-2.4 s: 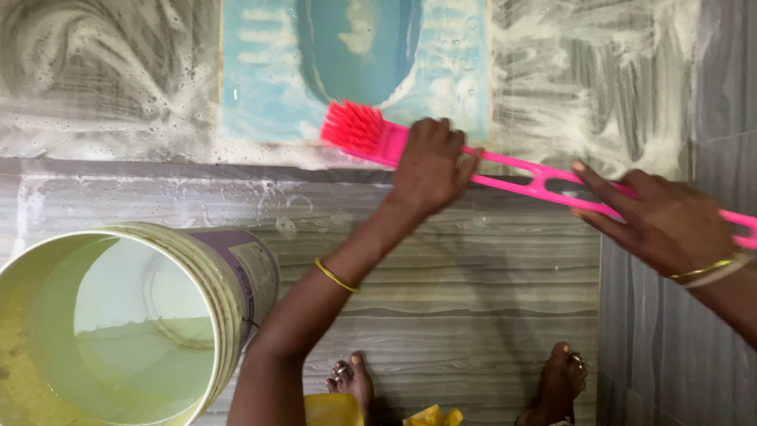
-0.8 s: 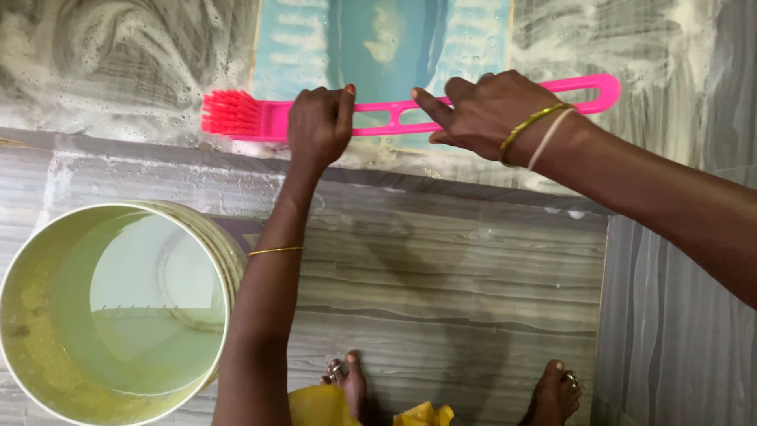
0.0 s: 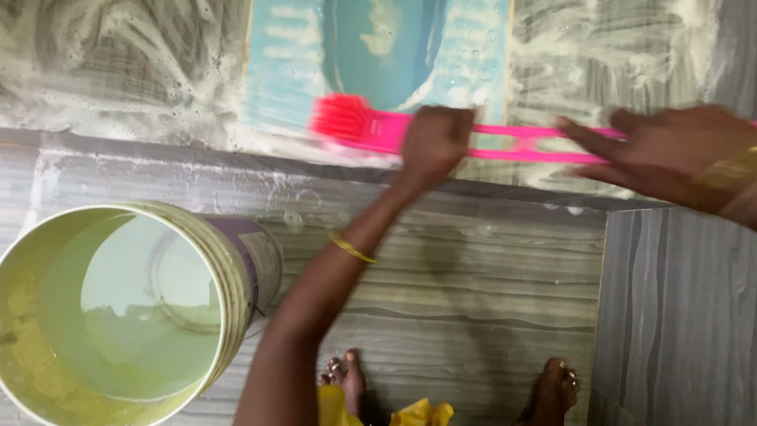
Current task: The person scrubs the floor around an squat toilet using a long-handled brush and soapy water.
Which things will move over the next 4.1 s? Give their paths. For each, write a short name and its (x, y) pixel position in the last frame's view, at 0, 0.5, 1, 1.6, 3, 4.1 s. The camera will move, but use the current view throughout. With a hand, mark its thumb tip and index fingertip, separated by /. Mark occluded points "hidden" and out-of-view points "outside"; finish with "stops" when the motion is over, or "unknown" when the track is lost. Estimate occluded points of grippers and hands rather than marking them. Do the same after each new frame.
pink long-handled scrub brush: (526, 143) (449, 120) (397, 122) (418, 145) (512, 197) (516, 210)
left hand: (466, 114)/(456, 130) (403, 95)/(393, 119) (356, 89)/(350, 119) (381, 109)/(373, 132) (512, 165)/(485, 176) (523, 188)/(500, 201)
right hand: (576, 176)/(557, 121) (500, 155)/(486, 104) (459, 157)/(435, 104) (479, 173)/(450, 131) (556, 268)/(550, 219) (562, 292)/(562, 239)

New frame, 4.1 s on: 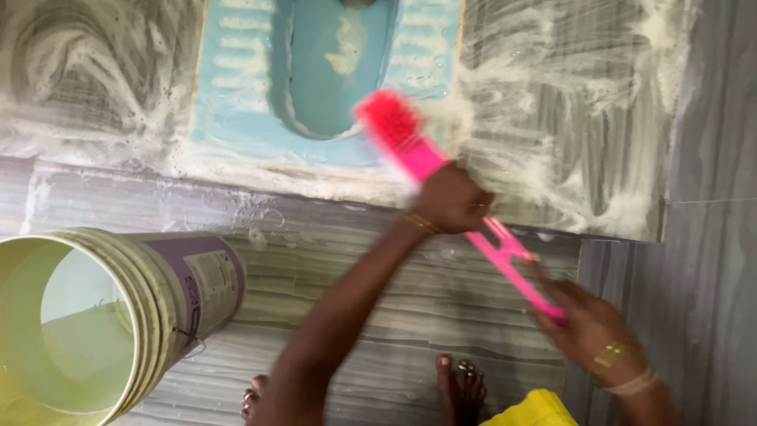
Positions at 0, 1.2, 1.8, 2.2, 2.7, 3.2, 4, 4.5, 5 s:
pink long-handled scrub brush: (487, 227) (516, 235) (546, 257) (414, 227) (495, 202) (482, 223) (484, 169) (479, 185) (557, 198)
left hand: (495, 204)/(473, 217) (521, 230)/(502, 219) (546, 236)/(524, 235) (426, 199)/(409, 209) (498, 197)/(484, 176) (514, 266)/(507, 235) (552, 271)/(540, 237) (558, 303)/(542, 265) (578, 330)/(566, 297)
right hand: (533, 316)/(532, 259) (565, 327)/(562, 270) (574, 345)/(571, 288) (484, 303)/(469, 254) (504, 293)/(525, 240) (445, 182)/(465, 133) (449, 107)/(468, 77) (449, 138)/(460, 106) (521, 131)/(541, 110)

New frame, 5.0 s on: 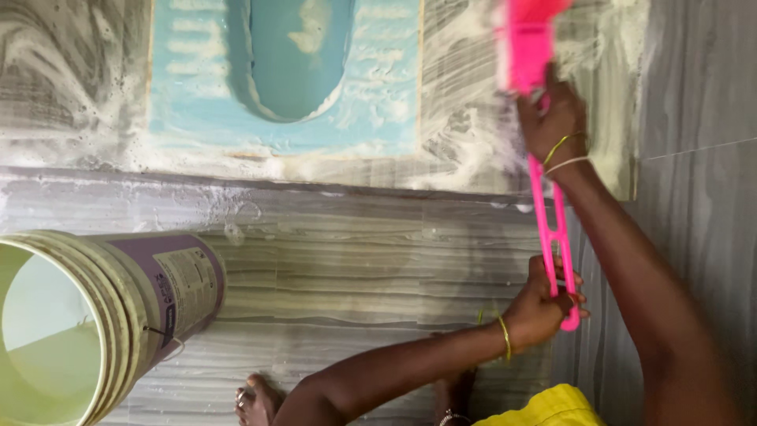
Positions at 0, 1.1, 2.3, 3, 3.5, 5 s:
pink long-handled scrub brush: (544, 172) (496, 196) (560, 91) (443, 129) (465, 129) (435, 177)
left hand: (572, 303)/(559, 271) (538, 294)/(539, 299) (553, 194)/(566, 191) (497, 225)/(506, 222) (466, 234)/(473, 233) (411, 292)/(419, 295)
right hand: (504, 106)/(523, 84) (482, 144)/(497, 126) (540, 21)/(553, 8) (408, 77)/(428, 25) (438, 57)/(469, 23) (432, 107)/(478, 82)

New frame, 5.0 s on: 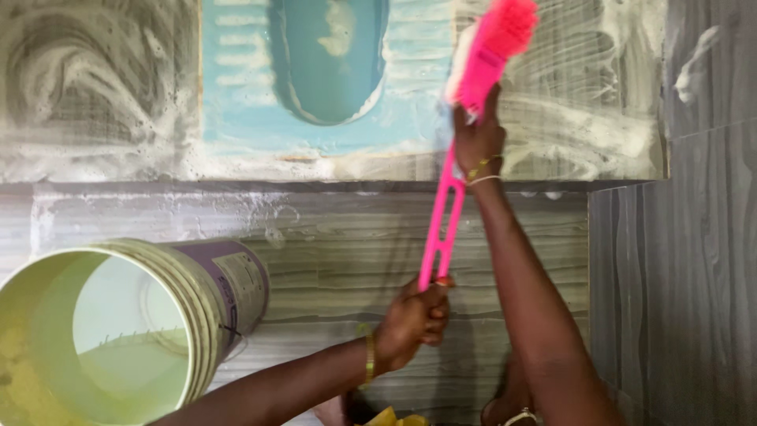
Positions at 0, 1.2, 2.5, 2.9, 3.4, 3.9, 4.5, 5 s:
pink long-handled scrub brush: (455, 172) (466, 252) (587, 160) (558, 156) (550, 127) (536, 113) (530, 125) (609, 173)
left hand: (442, 285)/(448, 287) (497, 303)/(509, 322) (550, 242)/(567, 254) (538, 233)/(554, 237) (544, 204)/(556, 210) (539, 194)/(552, 197) (567, 200)/(579, 206) (600, 248)/(619, 264)
right hand: (446, 106)/(488, 79) (438, 194)/(465, 143) (580, 98)/(627, 66) (549, 90)/(593, 57) (529, 59)/(577, 15) (506, 55)/(547, 12) (514, 68)/(557, 18) (598, 109)/(659, 60)

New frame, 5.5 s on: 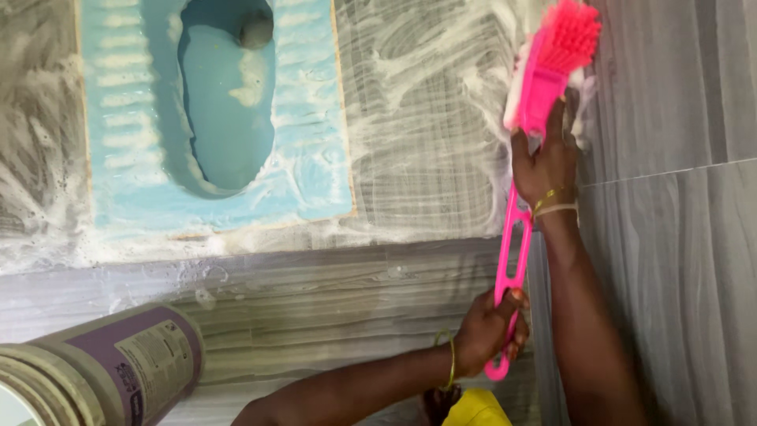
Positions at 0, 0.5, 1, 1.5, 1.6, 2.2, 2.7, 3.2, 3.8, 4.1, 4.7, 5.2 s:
pink long-handled scrub brush: (524, 195) (512, 190) (496, 161) (475, 142) (425, 173) (398, 171) (377, 198) (374, 212) (425, 193) (370, 196) (437, 189) (425, 213)
left hand: (515, 283)/(524, 303) (509, 290)/(518, 297) (500, 250)/(514, 264) (498, 239)/(515, 239) (483, 253)/(500, 250) (458, 240)/(471, 236) (445, 263)/(457, 265) (437, 288)/(454, 292) (457, 291)/(465, 285) (424, 271)/(438, 274) (460, 274)/(471, 283) (463, 302)/(476, 309)
right hand: (512, 127)/(558, 91) (486, 117)/(524, 78) (468, 97)/(508, 49) (441, 79)/(465, 36) (395, 111)/(417, 54) (394, 79)/(407, 80) (343, 147)/(353, 84) (339, 172)/(349, 113) (376, 132)/(396, 76) (332, 142)/(345, 82) (401, 127)/(428, 76) (380, 161)/(401, 100)

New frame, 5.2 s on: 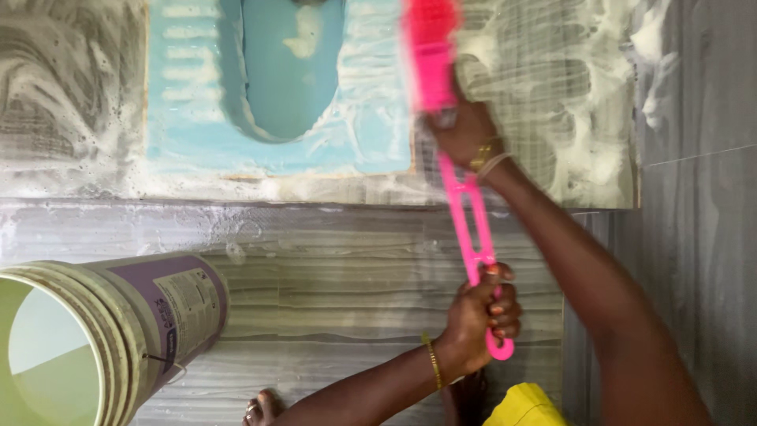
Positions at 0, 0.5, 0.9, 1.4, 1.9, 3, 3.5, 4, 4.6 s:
pink long-handled scrub brush: (458, 175) (459, 190) (445, 191) (465, 186) (284, 188) (237, 62) (212, 62) (241, 115) (280, 161)
left hand: (485, 268)/(498, 276) (517, 282)/(528, 295) (522, 268)/(529, 292) (501, 271)/(513, 297) (220, 267)/(226, 242) (132, 58)/(129, 38) (117, 52)/(110, 39) (158, 123)/(161, 119) (200, 271)/(203, 210)
right hand: (417, 119)/(448, 58) (411, 136)/(430, 72) (398, 136)/(409, 73) (411, 117)/(435, 57) (321, 151)/(328, 100) (261, 44)/(273, 56) (250, 51)/(255, 48) (284, 103)/(284, 101) (295, 157)/(297, 152)

